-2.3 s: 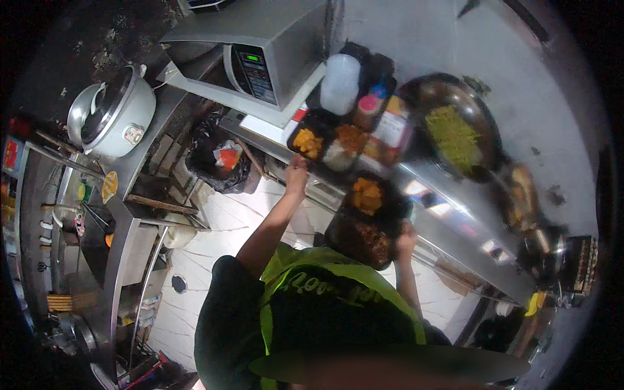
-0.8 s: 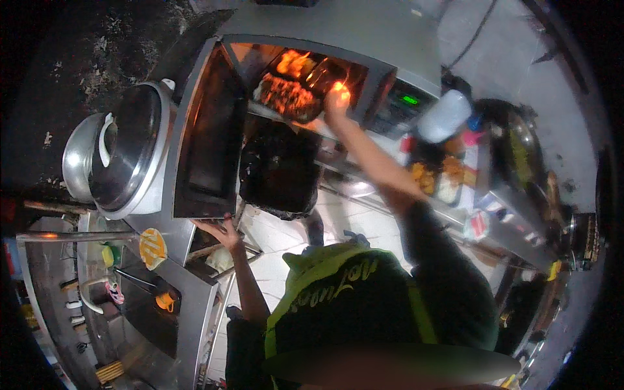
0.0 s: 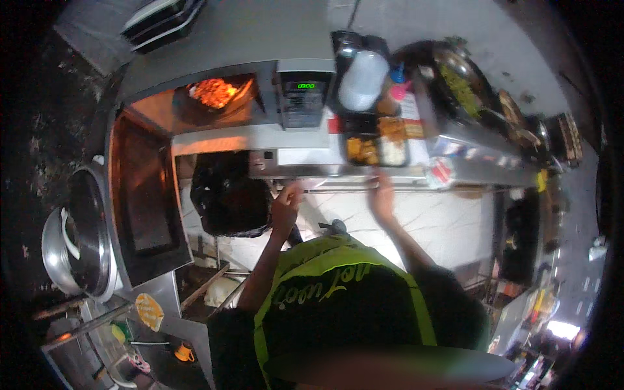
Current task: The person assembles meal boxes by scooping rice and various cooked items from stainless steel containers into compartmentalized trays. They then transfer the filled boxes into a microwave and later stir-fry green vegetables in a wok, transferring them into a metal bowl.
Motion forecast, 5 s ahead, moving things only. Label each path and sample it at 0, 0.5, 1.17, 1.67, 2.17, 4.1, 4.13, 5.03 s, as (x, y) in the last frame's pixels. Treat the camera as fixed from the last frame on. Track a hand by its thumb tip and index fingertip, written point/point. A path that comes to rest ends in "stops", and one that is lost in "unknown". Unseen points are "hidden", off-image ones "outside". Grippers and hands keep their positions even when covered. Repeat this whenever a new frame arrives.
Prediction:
black meal tray with rice: (375, 139) (384, 138) (218, 143) (221, 90) (224, 85) hidden hidden hidden
microwave door: (147, 195) (147, 195) (147, 195) (147, 195) (141, 190) (210, 107) stops
left hand: (299, 193)/(298, 187) (360, 123)/(350, 123) (181, 155)/(178, 145) (181, 79)/(174, 78) (184, 252)/(173, 250) (306, 120)/(288, 112) (299, 120)/(282, 112) (516, 192)/(521, 189)
right hand: (369, 181)/(373, 167) (411, 158)/(412, 154) (268, 156)/(271, 147) (242, 94)/(249, 89) (261, 174)/(259, 170) (428, 282)/(426, 280) (428, 280)/(427, 277) (485, 256)/(480, 259)

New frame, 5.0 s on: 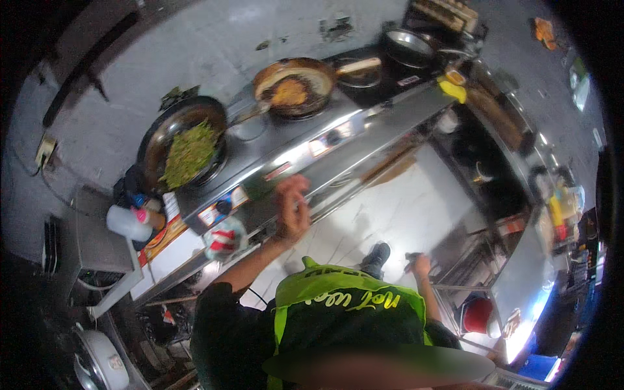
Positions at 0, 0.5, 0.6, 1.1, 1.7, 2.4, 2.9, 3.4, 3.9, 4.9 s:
metal tongs with black tips: hidden hidden hidden hidden (438, 48) (494, 76) (405, 33) (318, 77) (310, 50) (314, 29)
breaded fried cutlet: (289, 94) (289, 94) (289, 94) (289, 94) (289, 94) (289, 94) (289, 94) (286, 92) (283, 82) (293, 84)
left hand: (299, 198)/(301, 187) (389, 209)/(390, 208) (392, 203)/(391, 203) (399, 183)/(395, 185) (419, 182)/(416, 186) (416, 194)/(411, 193) (385, 221)/(381, 221) (397, 244)/(395, 245) (393, 239)/(392, 236) (384, 230)/(386, 235)
right hand: (408, 253)/(406, 259) (480, 175)/(483, 169) (489, 149)/(489, 145) (489, 68)/(487, 66) (444, 53)/(446, 51) (504, 104)/(502, 102) (426, 44)/(423, 30) (343, 66)/(332, 60) (332, 41)/(321, 37) (338, 26)/(337, 25)

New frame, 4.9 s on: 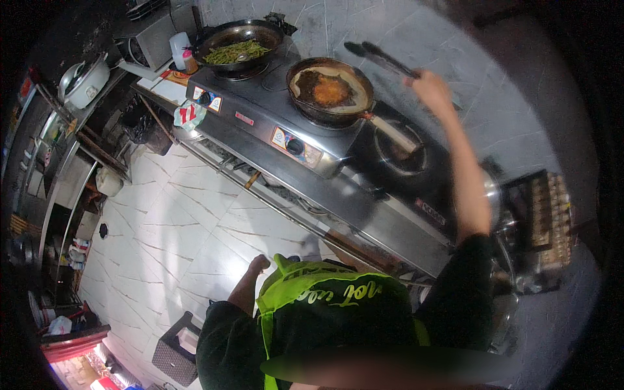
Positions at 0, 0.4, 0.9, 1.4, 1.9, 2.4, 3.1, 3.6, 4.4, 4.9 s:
metal tongs with black tips: (386, 61) (375, 102) (386, 86) (482, 160) (523, 329) (515, 256) (506, 248) (506, 248) hidden hidden
clear plastic bag: (530, 282) (530, 282) (530, 282) (530, 282) (530, 282) (530, 282) (524, 277) (540, 306) (484, 346) hidden
stainless steel bowl: (524, 283) (524, 283) (524, 283) (524, 283) (524, 283) (524, 283) (524, 283) (526, 287) (476, 313) (365, 266)
left hand: (269, 262)/(267, 266) (356, 197)/(363, 196) (359, 117)/(371, 103) (424, 217)/(426, 221) (471, 330)/(467, 333) (472, 306)/(470, 306) (494, 299)/(491, 299) (521, 285)/(513, 278) (461, 307)/(459, 303) (336, 277)/(318, 250)
right hand: (407, 78)/(416, 82) (393, 121)/(396, 114) (390, 122)/(399, 119) (463, 201)/(458, 190) (506, 334)/(502, 333) (514, 265)/(515, 269) (527, 278)/(530, 282) (540, 318)/(540, 312) (504, 348)/(508, 349) (435, 237)/(443, 215)

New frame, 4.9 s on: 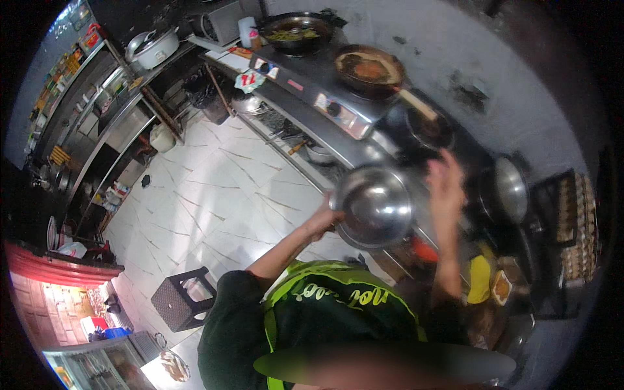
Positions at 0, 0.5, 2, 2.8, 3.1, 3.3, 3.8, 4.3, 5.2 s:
stainless steel bowl: (373, 207) (242, 106) (233, 17) outside (264, 0) (274, 9) (275, 12) (266, 6) (258, 5)
long metal wok spatula: hidden hidden (305, 41) (303, 42) (300, 24) (292, 11) (265, 1) (309, 20) (305, 34)
stir-fried green beans: (293, 34) (293, 34) (294, 37) (291, 33) (283, 22) (284, 6) (290, 30) (282, 22) (273, 21)
left hand: (345, 214)/(335, 190) (229, 132)/(231, 130) (222, 27)/(226, 26) outside outside/(263, 0) (268, 4)/(278, 12) (267, 8)/(279, 16) (257, 3)/(267, 9) (247, 3)/(255, 10)
right hand: (436, 168)/(445, 151) (300, 19)/(315, 26) (311, 42)/(320, 43) (299, 51)/(308, 48) (292, 30)/(300, 29) (282, 16)/(291, 15) (260, 3)/outside (306, 21)/(316, 16) (301, 43)/(310, 42)

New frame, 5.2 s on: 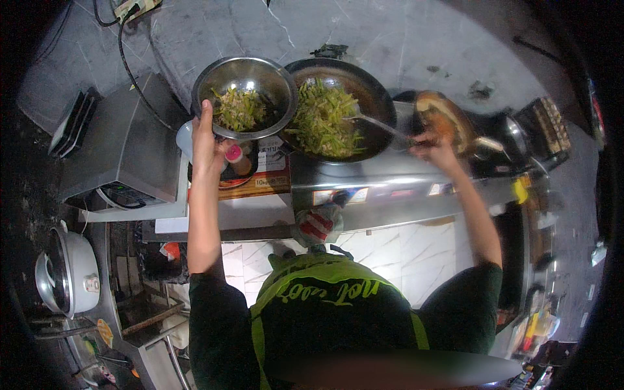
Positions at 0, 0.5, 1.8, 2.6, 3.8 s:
stainless steel bowl: (245, 97) (299, 101) (238, 114) (233, 88) (310, 98)
long metal wok spatula: (373, 121) (389, 100) (369, 139) (394, 124) (382, 90)
stir-fried green beans: (240, 109) (297, 113) (233, 125) (229, 99) (306, 106)
left hand: (206, 103)/(210, 108) (264, 97)/(269, 98) (198, 120)/(210, 123) (194, 95)/(206, 97) (267, 97)/(276, 98)
right hand: (413, 150)/(415, 141) (441, 138)/(444, 123) (403, 153)/(405, 144) (434, 151)/(435, 142) (448, 117)/(447, 100)

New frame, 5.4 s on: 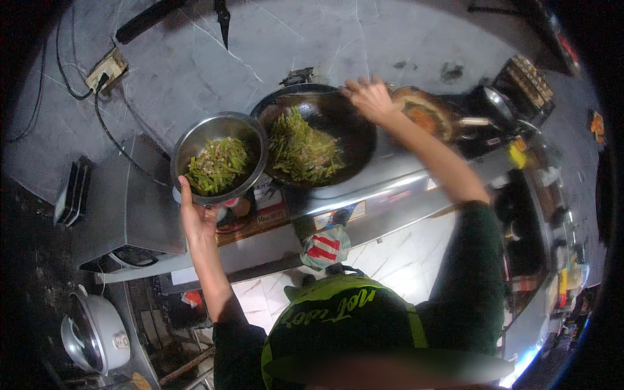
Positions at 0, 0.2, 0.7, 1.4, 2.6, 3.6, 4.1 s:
stainless steel bowl: (219, 158) (216, 167) (219, 159) (226, 150) (283, 142) (336, 164) (425, 205)
long metal wok spatula: (320, 95) (336, 116) (362, 136) (357, 143) (369, 114) (411, 156) (498, 260)
stir-fried green beans: (217, 166) (214, 175) (216, 168) (224, 159) (282, 149) (332, 171) (418, 209)
left hand: (180, 178)/(196, 171) (179, 187)/(194, 180) (180, 181)/(195, 174) (189, 164)/(202, 162) (235, 150)/(252, 146) (280, 151)/(307, 149) (389, 169)/(397, 174)
right hand: (356, 98)/(347, 90) (373, 113)/(366, 110) (396, 136)/(399, 131) (401, 162)/(399, 152) (458, 147)/(436, 123) (480, 224)/(481, 204) (503, 325)/(509, 314)

